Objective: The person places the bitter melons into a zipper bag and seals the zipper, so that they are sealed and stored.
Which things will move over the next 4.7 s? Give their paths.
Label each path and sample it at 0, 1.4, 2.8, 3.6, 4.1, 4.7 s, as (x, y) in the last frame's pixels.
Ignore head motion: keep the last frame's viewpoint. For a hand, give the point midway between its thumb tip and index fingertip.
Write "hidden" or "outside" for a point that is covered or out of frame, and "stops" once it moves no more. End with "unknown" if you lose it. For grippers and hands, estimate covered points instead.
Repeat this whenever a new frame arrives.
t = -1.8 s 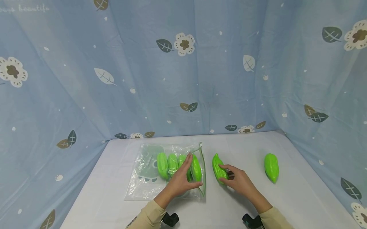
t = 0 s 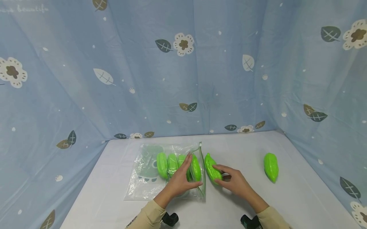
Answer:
green bitter melon: (212, 169) (206, 168) (202, 168) (199, 169) (196, 170) (194, 170)
right hand: (213, 176) (207, 173) (203, 171) (200, 171) (196, 171) (195, 171)

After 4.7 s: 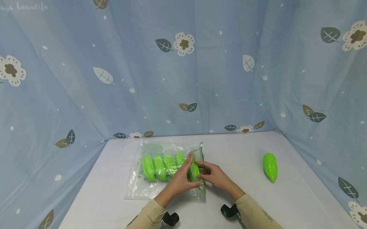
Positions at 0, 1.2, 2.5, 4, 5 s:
green bitter melon: (270, 167) (270, 167) (270, 167) (270, 167) (239, 169)
right hand: (194, 171) (203, 170) (236, 165) (269, 165) (238, 169)

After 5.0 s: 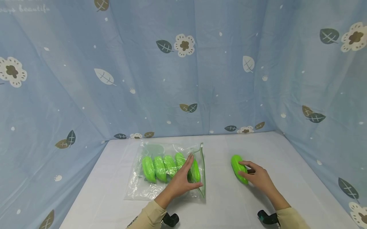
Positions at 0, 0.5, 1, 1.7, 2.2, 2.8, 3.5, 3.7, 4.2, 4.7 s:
green bitter melon: (240, 170) (228, 171) (220, 173) (220, 173) (217, 172) (210, 172) (206, 170) (206, 170) (203, 171) (201, 171)
right hand: (239, 169) (226, 172) (219, 174) (219, 174) (217, 175) (210, 175) (205, 172) (205, 171) (204, 171) (200, 170)

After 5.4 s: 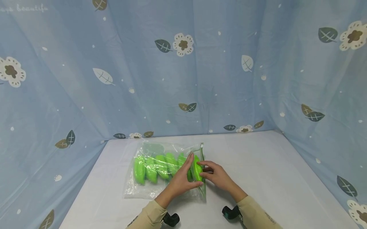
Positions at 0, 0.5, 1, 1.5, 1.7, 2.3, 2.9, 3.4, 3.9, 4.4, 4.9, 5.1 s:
right hand: (197, 170) (195, 171) (195, 172) (197, 171) (200, 171) (206, 166) (206, 162) (207, 156) (204, 150) (202, 146) stops

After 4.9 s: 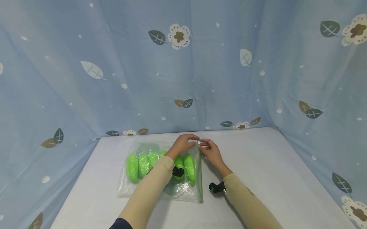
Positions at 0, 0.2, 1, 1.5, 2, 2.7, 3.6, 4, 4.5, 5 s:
right hand: (198, 144) (198, 144) (196, 146) (196, 150) (197, 155) (196, 156) (196, 167) (196, 172) (197, 176) (200, 184)

